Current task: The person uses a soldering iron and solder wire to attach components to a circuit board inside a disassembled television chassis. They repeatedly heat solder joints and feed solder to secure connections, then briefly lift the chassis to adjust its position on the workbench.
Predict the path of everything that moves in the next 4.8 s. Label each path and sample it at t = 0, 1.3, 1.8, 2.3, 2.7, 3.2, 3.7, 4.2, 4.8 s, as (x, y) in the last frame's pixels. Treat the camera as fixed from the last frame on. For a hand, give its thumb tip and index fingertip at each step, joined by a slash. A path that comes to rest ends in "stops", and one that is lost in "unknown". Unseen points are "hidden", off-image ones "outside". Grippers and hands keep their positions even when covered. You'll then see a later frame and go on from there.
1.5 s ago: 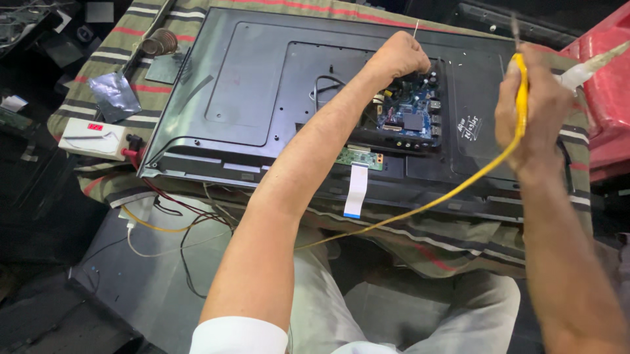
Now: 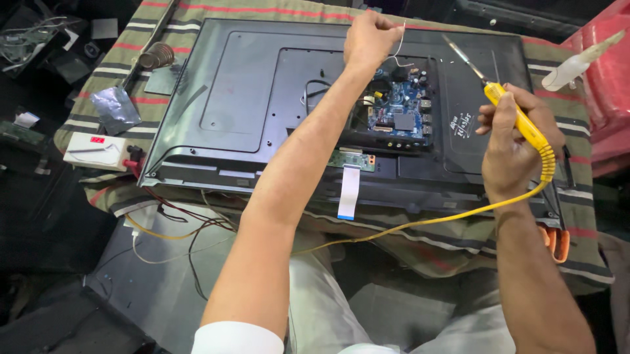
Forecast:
yellow soldering iron: (500, 100) (467, 93) (467, 93) (465, 94) (462, 94) (460, 96) (461, 96) (463, 26) (441, 30)
left hand: (405, 27)/(392, 28) (425, 26)/(422, 25) (425, 28)/(423, 26) (424, 30)/(421, 30) (420, 33)/(418, 32) (418, 36)/(415, 34) (419, 36)/(416, 35) (424, 34)/(422, 29) (427, 31)/(423, 28)
right hand: (507, 98)/(506, 91) (461, 97)/(469, 83) (459, 97)/(468, 84) (458, 98)/(465, 84) (455, 99)/(463, 85) (452, 101)/(460, 86) (456, 100)/(464, 82) (447, 38)/(442, 24) (428, 39)/(427, 33)

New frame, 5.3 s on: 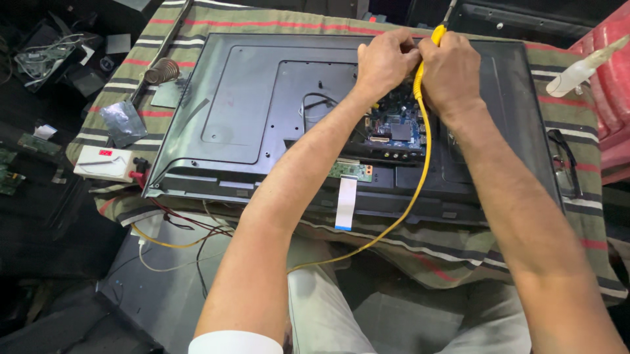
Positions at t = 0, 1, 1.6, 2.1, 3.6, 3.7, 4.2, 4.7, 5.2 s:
yellow soldering iron: (434, 41) (461, 94) (459, 95) (455, 95) (477, 76) (476, 55) (438, 41) (440, 41) (481, 37)
left hand: (427, 46)/(414, 46) (419, 37)/(416, 38) (418, 42)/(416, 41) (415, 45)/(410, 45) (417, 47)/(414, 44) (419, 45)/(416, 42) (424, 39)/(422, 33) (418, 43)/(413, 40) (413, 41)/(416, 34)
right hand: (424, 56)/(428, 55) (462, 89)/(455, 76) (459, 90)/(452, 76) (456, 91)/(449, 78) (465, 76)/(463, 61) (457, 60)/(455, 49) (425, 50)/(424, 44) (427, 56)/(431, 53) (467, 45)/(470, 40)

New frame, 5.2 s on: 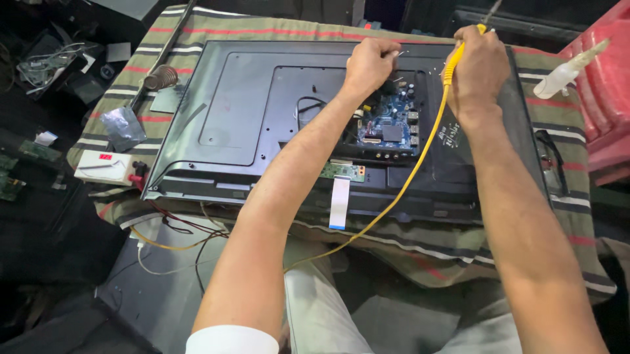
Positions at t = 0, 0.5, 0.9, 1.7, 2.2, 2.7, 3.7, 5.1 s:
yellow soldering iron: (469, 41) (421, 28) (203, 77) (149, 98) stops
thin white wire: (392, 71) (391, 60) (391, 60) (391, 60) (390, 60) (401, 70) (408, 74) (414, 75)
left hand: (403, 46)/(406, 39) (378, 23)/(374, 10) (161, 169)/(165, 160) (226, 150)/(235, 142) (406, 41)/(402, 28) (411, 54)/(412, 49) (409, 67)/(409, 69) (417, 78)/(412, 74)
right hand: (455, 49)/(458, 44) (408, 33)/(422, 22) (167, 93)/(178, 83) (261, 81)/(265, 73) (427, 64)/(423, 61) (413, 76)/(407, 75) (413, 74)/(413, 66) (414, 69)/(416, 71)

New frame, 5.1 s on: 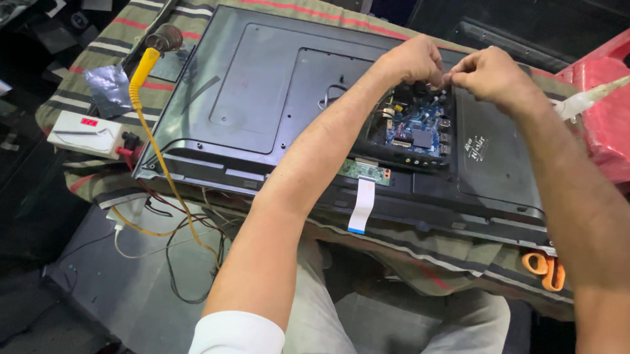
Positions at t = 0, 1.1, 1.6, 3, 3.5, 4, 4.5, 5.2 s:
right hand: (446, 76)/(446, 78) (456, 90)/(445, 75) (451, 82)/(445, 73) (449, 84)/(443, 74) (439, 76)/(451, 74) (458, 67)/(455, 62) (452, 88)/(445, 84) (447, 80)/(452, 77)

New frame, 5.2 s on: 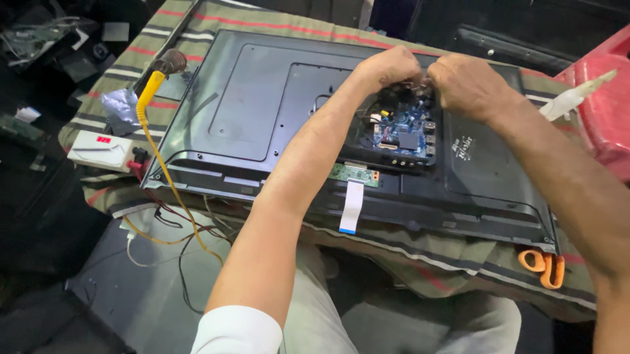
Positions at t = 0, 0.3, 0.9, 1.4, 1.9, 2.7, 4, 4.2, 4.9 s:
thin white wire: (423, 81) (428, 82) (428, 82) (436, 66) (432, 87) (434, 79) hidden hidden hidden
left hand: (431, 81)/(427, 84) (431, 83)/(441, 79) (434, 93)/(447, 82) (439, 68)/(439, 61) (439, 86)/(413, 86) (422, 85)/(421, 85) (548, 121)/(541, 110) (521, 55)/(515, 49) (425, 81)/(413, 72)
right hand: (431, 84)/(436, 81) (438, 73)/(436, 71) (426, 80)/(428, 78) (449, 64)/(439, 66) (428, 83)/(428, 77) (425, 86)/(420, 76) (629, 155)/(628, 151) (625, 96)/(613, 103) (583, 91)/(576, 98)

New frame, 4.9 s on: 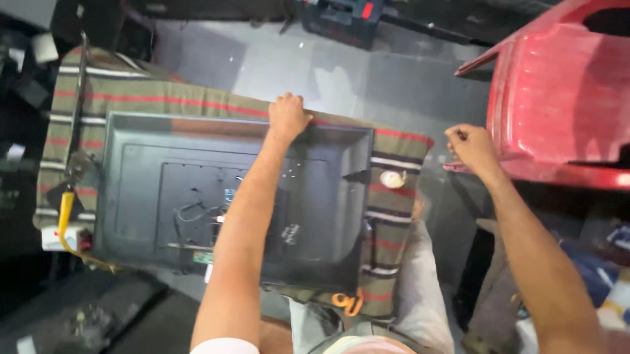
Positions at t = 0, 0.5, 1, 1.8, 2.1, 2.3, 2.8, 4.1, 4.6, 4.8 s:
dark blue toolbox with red latches: (340, 20) (340, 20) (340, 20) (340, 20) (340, 20) (340, 20) (340, 20) (391, 26) stops
left hand: (310, 116)/(299, 108) (304, 129)/(286, 115) (301, 136)/(288, 127) (304, 145)/(290, 125) (305, 144)/(291, 128) (305, 141)/(291, 126) (302, 171)/(287, 152) (299, 153)/(287, 139) (305, 124)/(295, 114) (347, 103)/(340, 103)
right hand: (447, 131)/(445, 132) (405, 122)/(398, 123) (397, 138)/(394, 146) (399, 83)/(401, 69) (389, 18)/(395, 7) (368, 4)/outside (334, 3)/outside (391, 34)/(393, 31) (331, 60)/(330, 62) (317, 80)/(313, 81)

